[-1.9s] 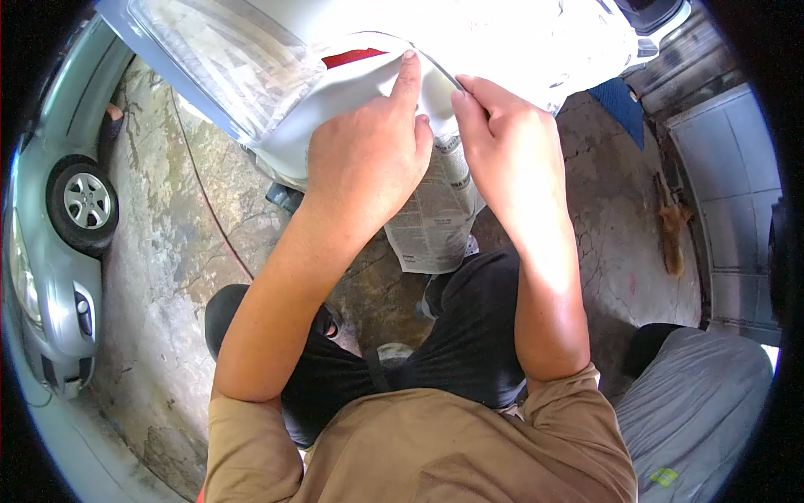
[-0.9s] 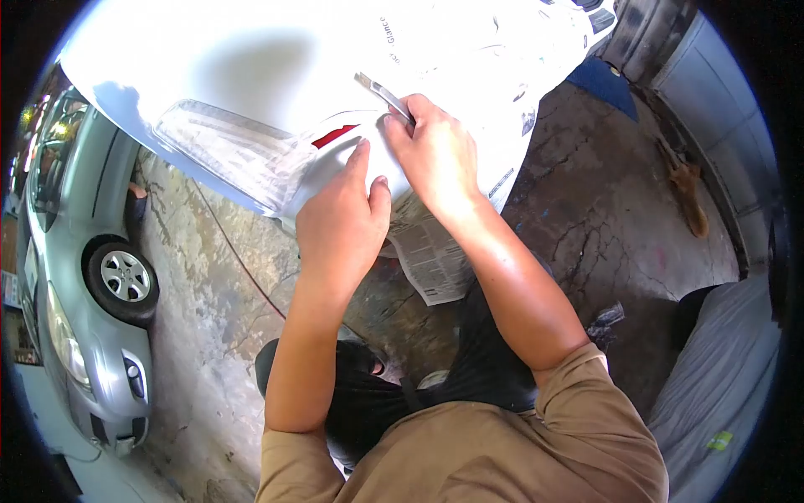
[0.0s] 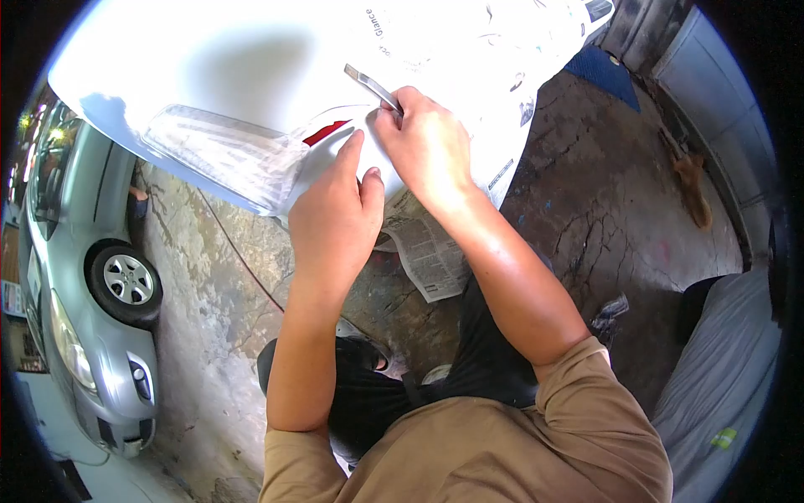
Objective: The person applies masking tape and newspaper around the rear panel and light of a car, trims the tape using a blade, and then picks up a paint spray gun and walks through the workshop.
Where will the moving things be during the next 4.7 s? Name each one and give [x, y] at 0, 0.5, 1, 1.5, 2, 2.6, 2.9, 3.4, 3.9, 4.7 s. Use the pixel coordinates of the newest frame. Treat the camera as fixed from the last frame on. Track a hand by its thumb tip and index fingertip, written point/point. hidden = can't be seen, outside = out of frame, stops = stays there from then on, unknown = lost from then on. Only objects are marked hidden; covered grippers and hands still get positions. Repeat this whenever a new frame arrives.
utility knife with blue slider: [379, 92] [371, 96] [476, 110] hidden hidden hidden hidden hidden hidden hidden
left hand: [372, 173]/[357, 142] [369, 171]/[355, 136] [363, 181]/[351, 143] [408, 277]/[402, 247] [397, 295]/[387, 266] [388, 292]/[374, 260] [382, 297]/[374, 272] [395, 291]/[388, 264] [396, 292]/[390, 266] [409, 306]/[401, 280]
right hand: [388, 114]/[396, 111] [380, 118]/[389, 115] [459, 121]/[457, 121] [542, 355]/[548, 357] [550, 305]/[529, 310] [257, 131]/[210, 218] [336, 141]/[338, 196] [360, 120]/[373, 161] [364, 117]/[380, 151] outside

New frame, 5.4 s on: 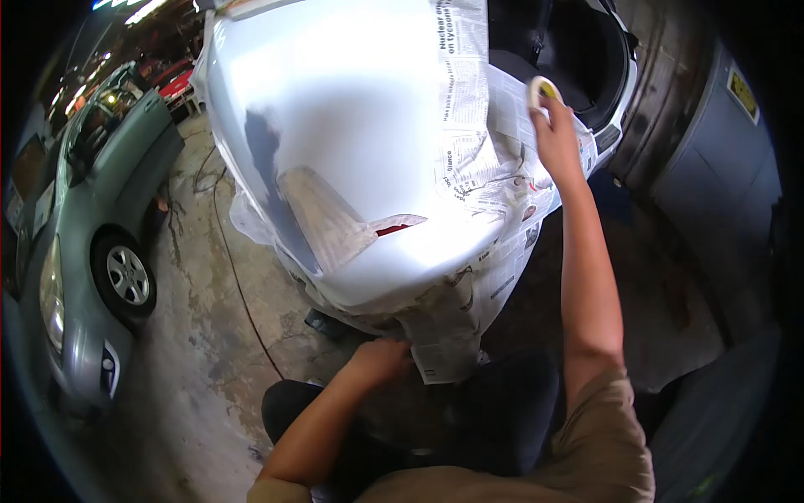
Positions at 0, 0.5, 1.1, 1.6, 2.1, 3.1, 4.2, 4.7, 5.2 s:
masking tape roll with yellow core: [544, 97] [400, 301] [401, 305] [410, 301] [412, 299] hidden hidden hidden hidden
left hand: [408, 364]/[405, 350] [375, 334]/[371, 313] [371, 329]/[368, 322] [378, 325]/[375, 322] [395, 324]/[385, 311] unknown
right hand: [535, 108]/[534, 103] [411, 335]/[403, 320] [403, 340]/[390, 324] [419, 336]/[402, 323] [420, 331]/[408, 314] unknown

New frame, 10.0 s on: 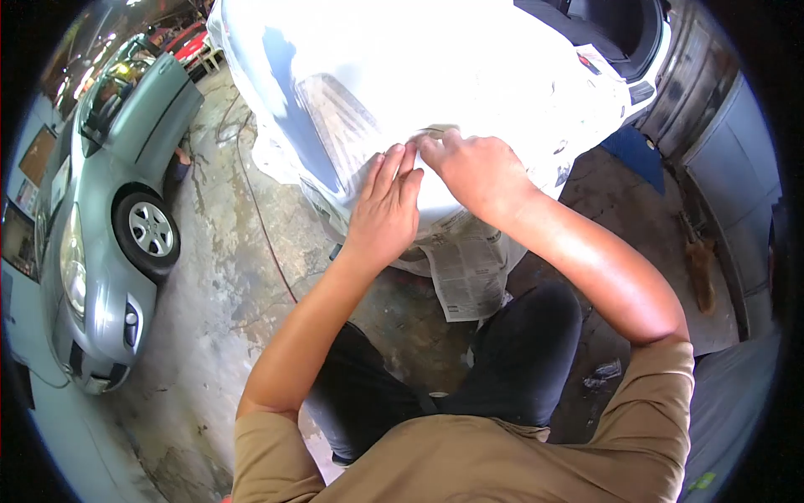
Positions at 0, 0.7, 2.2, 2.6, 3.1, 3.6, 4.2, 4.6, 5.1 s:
masking tape roll with yellow core: [438, 132] [457, 136] [434, 182] [413, 164] [392, 177] [401, 174] [518, 152] [592, 262] [557, 88]
left hand: [411, 195]/[419, 171] [426, 203]/[430, 167] [398, 220]/[395, 183] [341, 240]/[329, 218] [332, 237]/[322, 215] [352, 240]/[343, 219] outside/[656, 491] outside [456, 330]/[464, 313]
right hand: [451, 163]/[442, 142] [477, 166]/[455, 135] [471, 178]/[477, 188] [434, 163]/[439, 176] [398, 184]/[404, 181] [381, 175]/[388, 170] [506, 176]/[510, 150] [579, 296]/[584, 265] [578, 85]/[578, 73]

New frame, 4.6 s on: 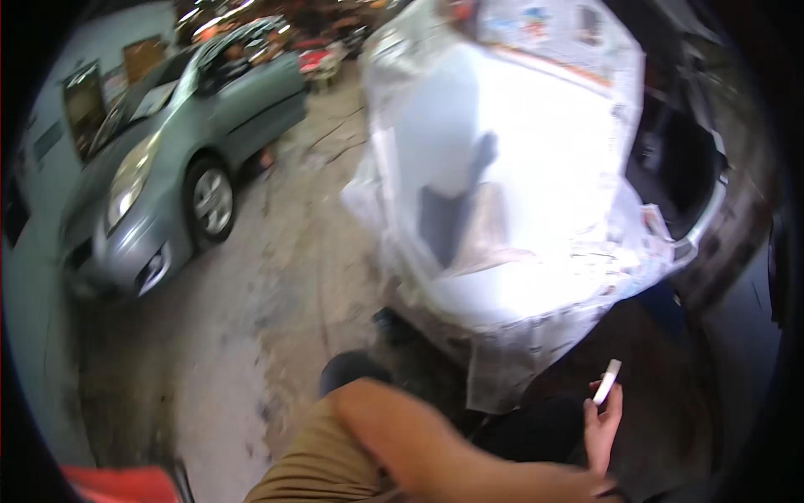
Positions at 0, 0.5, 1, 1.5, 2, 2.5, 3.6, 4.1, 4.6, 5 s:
utility knife with blue slider: hidden hidden hidden hidden hidden [501, 502] [644, 348] [625, 214] [600, 198] hidden
masking tape roll with yellow core: [607, 382] [622, 246] [610, 223] [599, 202] [587, 184] stops
left hand: outside [489, 410]/[498, 399] [486, 400]/[491, 387] [482, 401]/[491, 384] [464, 421]/[465, 408] [439, 413]/[441, 397] [447, 405]/[452, 388] [447, 397]/[449, 388] [530, 430]/[535, 393] [555, 429]/[549, 394]
right hand: [593, 403]/[603, 380] [638, 249]/[640, 240] [614, 171]/[621, 166] [638, 312]/[649, 304] outside outside [624, 366]/[622, 372] [623, 216]/[625, 220] outside outside

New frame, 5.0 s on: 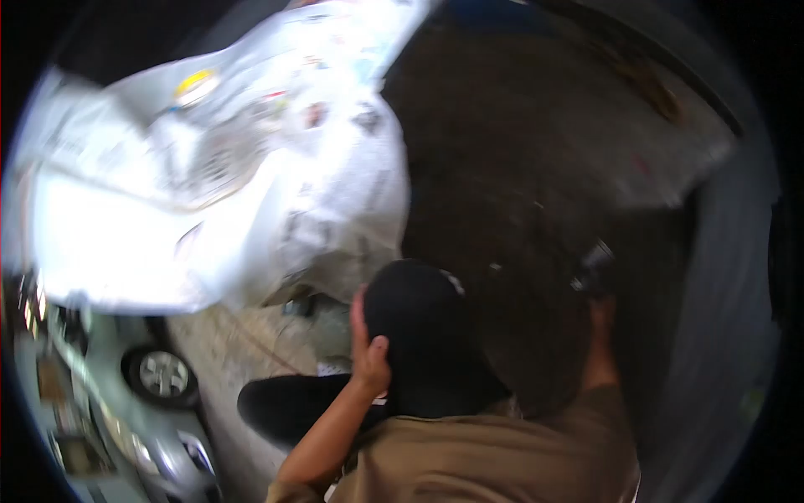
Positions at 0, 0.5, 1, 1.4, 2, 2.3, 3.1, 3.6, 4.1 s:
paint spray gun with metal cup: [592, 268] [583, 276] [515, 255] [433, 259] [424, 250] [426, 248] [345, 305] [268, 365] [281, 363]
left hand: [382, 339]/[355, 294] [374, 335]/[352, 299] [525, 296]/[487, 253] [466, 253]/[468, 243] [461, 251]/[464, 237] [464, 248]/[464, 236] [386, 305]/[391, 268] [296, 363]/[309, 354] [309, 371]/[310, 338]
right hand: [588, 293]/[593, 291] [580, 298]/[586, 293] [543, 275]/[538, 257] [469, 323]/[470, 293] [505, 348]/[499, 338] [504, 344]/[500, 346] [500, 321]/[492, 319] [352, 246]/[339, 207] [290, 187]/[277, 155]

